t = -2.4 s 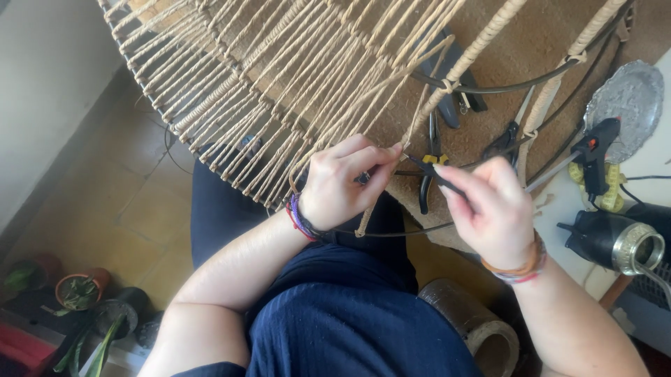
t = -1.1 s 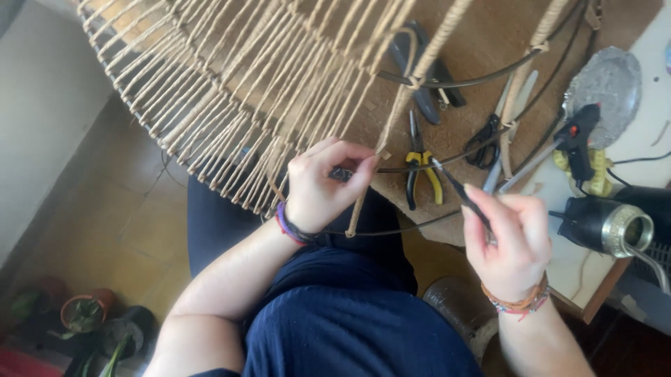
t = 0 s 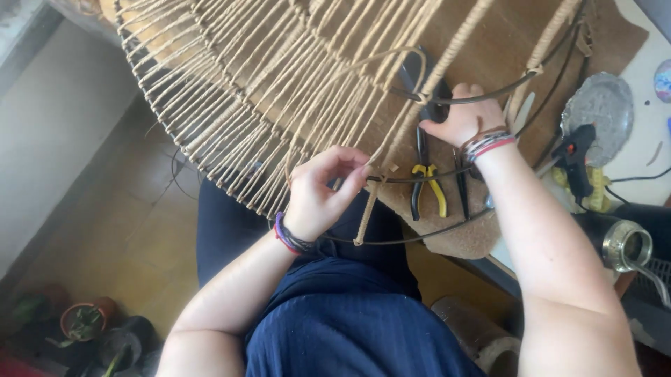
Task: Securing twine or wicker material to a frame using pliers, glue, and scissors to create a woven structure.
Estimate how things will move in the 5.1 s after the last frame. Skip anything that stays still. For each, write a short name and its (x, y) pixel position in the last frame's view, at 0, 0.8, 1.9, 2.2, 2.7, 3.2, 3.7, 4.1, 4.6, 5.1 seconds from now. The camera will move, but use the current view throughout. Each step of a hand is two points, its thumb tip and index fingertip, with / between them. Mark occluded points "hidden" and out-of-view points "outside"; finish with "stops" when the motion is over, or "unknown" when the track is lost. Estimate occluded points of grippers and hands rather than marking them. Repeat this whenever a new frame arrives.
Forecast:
gray plier stapler: (427, 86) (486, 206) (411, 198) (411, 200) (416, 200) (469, 201) (439, 90) (438, 81) stops
yellow-handled needle-nose pliers: (425, 173) (425, 173) (425, 173) (425, 173) (425, 173) (425, 173) (425, 173) (425, 173) (448, 208) (441, 202)
loose tan twine strand: (404, 50) (413, 61) (413, 108) (405, 114) (407, 119) (409, 101) (423, 63) (408, 56) (416, 96) (413, 69)
left hand: (367, 168)/(366, 161) (371, 176)/(372, 174) (367, 184)/(373, 183) (366, 187)/(372, 186) (367, 186)/(372, 184) (368, 186)/(372, 176) (380, 183)/(390, 165) (381, 177)/(378, 170) (394, 179)/(389, 171) (383, 183)/(387, 182)
right hand: (425, 124)/(456, 103) (475, 239)/(444, 221) (419, 221)/(429, 196) (418, 218)/(428, 197) (421, 209)/(431, 205) (464, 239)/(465, 204) (433, 117)/(471, 88) (430, 202)/(452, 208) (458, 240)/(465, 222) (457, 218)/(441, 182)

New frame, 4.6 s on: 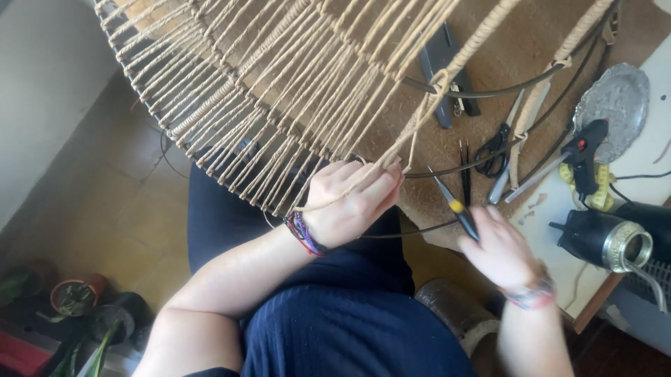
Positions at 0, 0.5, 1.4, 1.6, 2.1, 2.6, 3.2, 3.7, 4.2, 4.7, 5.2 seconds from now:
yellow-handled needle-nose pliers: (455, 205) (452, 203) (438, 170) (446, 151) (473, 192) (494, 170) (511, 172) stops
black hot glue gun: (585, 149) (585, 149) (585, 149) (585, 149) (585, 149) (585, 149) (585, 149) (585, 149) (585, 149) (585, 149) (547, 157)
small tan paper piece: (547, 273) (547, 273) (547, 273) (547, 273) (547, 273) (547, 273) (547, 273) (539, 278) (538, 267) (538, 238) (555, 210)
loose tan twine strand: (435, 89) (438, 60) (464, 36) (477, 19) (414, 36) hidden hidden hidden (374, 7) stops
left hand: (406, 180)/(400, 170) (394, 184)/(398, 182) (391, 157)/(392, 157) (356, 140)/(371, 130) (380, 167)/(394, 165) (484, 226)/(498, 221) (501, 245)/(523, 240) (485, 271)/(500, 261) (519, 258)/(519, 257) (530, 243)/(528, 238) (521, 198)/(517, 204)
right hand: (462, 237)/(470, 218) (466, 218)/(452, 180) (461, 179)/(445, 155) (471, 164)/(461, 136) (484, 208)/(479, 185) (437, 194)/(469, 173) (525, 266)/(527, 261) (527, 283)/(521, 275) (516, 264)/(504, 264) (508, 241)/(499, 238) (528, 183)/(560, 168)

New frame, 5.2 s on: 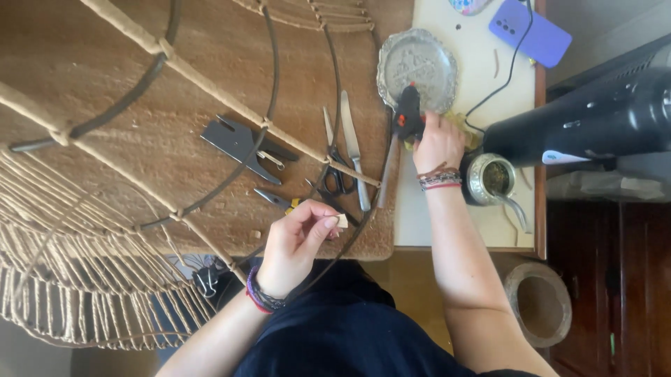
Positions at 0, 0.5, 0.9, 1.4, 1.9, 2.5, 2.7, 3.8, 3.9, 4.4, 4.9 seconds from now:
black hot glue gun: (409, 115) (429, 96) (452, 165) (395, 227) (398, 224) (384, 216) (368, 233) (378, 235) (391, 227) (391, 224) (384, 226)
small tan paper piece: (342, 221) (336, 202) (297, 213) (257, 235) (245, 242) hidden hidden (265, 224) (267, 233) (235, 265) (240, 268)
left hand: (333, 217)/(337, 222) (329, 200)/(333, 198) (313, 204)/(311, 207) (303, 215)/(304, 217) (300, 216)/(301, 217) (394, 224)/(364, 207) (376, 208)/(368, 203) (301, 207)/(311, 182) (298, 219)/(284, 173) (284, 232)/(290, 236) (291, 235)/(290, 237)
right hand: (418, 143)/(427, 114) (429, 106)/(442, 114) (440, 186)/(451, 156) (406, 239)/(417, 211) (410, 236)/(425, 210) (370, 236)/(374, 249) (357, 240)/(355, 244) (393, 244)/(375, 214) (405, 238)/(393, 208) (404, 238)/(398, 204) (399, 235)/(405, 207)

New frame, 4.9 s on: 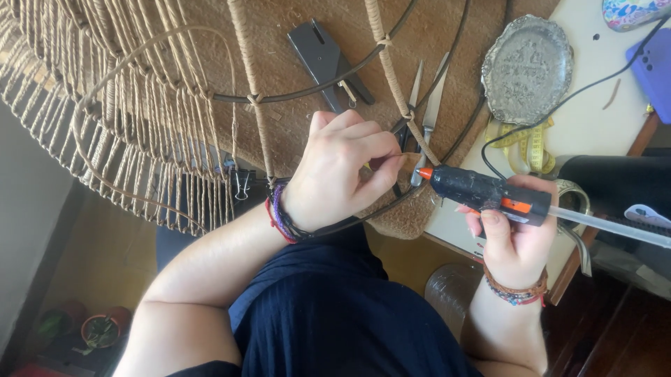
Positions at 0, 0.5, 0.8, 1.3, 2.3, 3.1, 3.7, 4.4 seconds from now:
black hot glue gun: (485, 195) (483, 195) (481, 195) (485, 188) (531, 84) (514, 86) stops
small tan paper piece: (411, 162) (409, 164) (409, 164) (411, 165) (349, 144) (207, 153) (211, 186) (195, 201)
loose tan twine strand: (196, 28) (196, 28) (196, 28) (196, 28) (196, 28) (228, 12) (239, 83) (237, 100)
left hand: (396, 160)/(393, 162) (396, 161)/(394, 165) (396, 161)/(394, 165) (397, 164)/(395, 168) (332, 147)/(340, 153) (199, 162)/(207, 156) (215, 183)/(207, 171) (188, 199)/(195, 190)
right hand: (485, 211)/(507, 186) (482, 211)/(508, 188) (481, 210)/(505, 188) (485, 202)/(509, 182) (514, 114)/(560, 82) (271, 119)/(263, 93) (286, 170)/(293, 178) (305, 160)/(295, 170)

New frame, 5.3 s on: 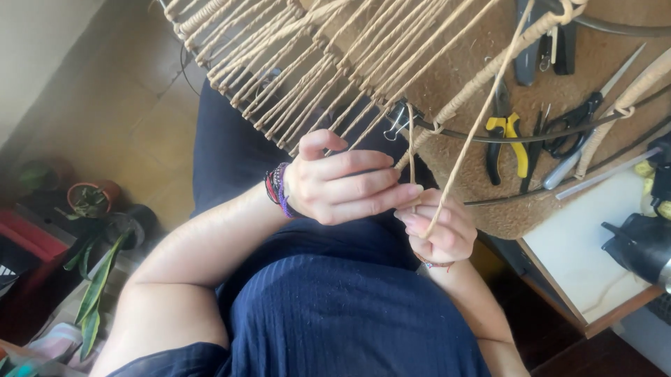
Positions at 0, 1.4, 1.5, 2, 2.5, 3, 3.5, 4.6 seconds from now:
loose tan twine strand: (488, 105) (482, 111) (483, 110) (488, 109) (489, 109) (485, 112) (486, 118) (481, 120)
left hand: (404, 188)/(421, 190) (413, 198)/(428, 194) (409, 193)/(429, 189) (418, 208)/(426, 196) (422, 210)/(429, 196) (425, 208)/(428, 192) (420, 183)/(444, 164) (417, 191)/(414, 170)
right hand: (411, 224)/(402, 220) (404, 216)/(409, 222) (404, 217)/(407, 220) (417, 227)/(407, 215) (418, 228)/(408, 215) (419, 221)/(411, 209) (418, 217)/(410, 204) (408, 210)/(406, 201)

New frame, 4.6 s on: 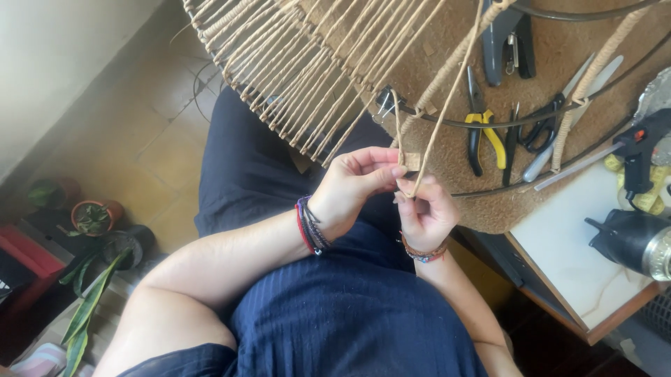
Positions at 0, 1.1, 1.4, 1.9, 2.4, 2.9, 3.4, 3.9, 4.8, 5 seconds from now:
small tan paper piece: (411, 161) (424, 151) (428, 149) (429, 152) (423, 150) (437, 147) (437, 148) (429, 149) (424, 144) (427, 143)
black-handled scissors: (554, 108) (544, 132) (552, 166) (523, 207) (465, 117) (528, 181) (443, 196) (437, 187) (512, 208) (519, 138)
loose tan twine strand: (451, 94) (485, 45) (485, 33) (493, 32) (488, 28) (484, 40) (487, 47) (489, 49) (477, 43) (475, 47)
left hand: (405, 170)/(403, 156) (411, 173)/(415, 143) (417, 169)/(419, 142) (416, 174)/(419, 147) (422, 170)/(415, 146) (432, 167)/(424, 141) (433, 169)/(425, 143) (433, 169)/(423, 142) (419, 168)/(421, 143) (422, 162)/(424, 139)
right hand: (399, 189)/(397, 181) (542, 156)/(563, 145) (547, 210)/(565, 180) (504, 252)/(510, 213) (459, 133)/(477, 93) (478, 200)/(497, 174) (428, 234)/(434, 204) (420, 220)/(432, 194) (513, 249)/(522, 223) (510, 168)/(527, 155)

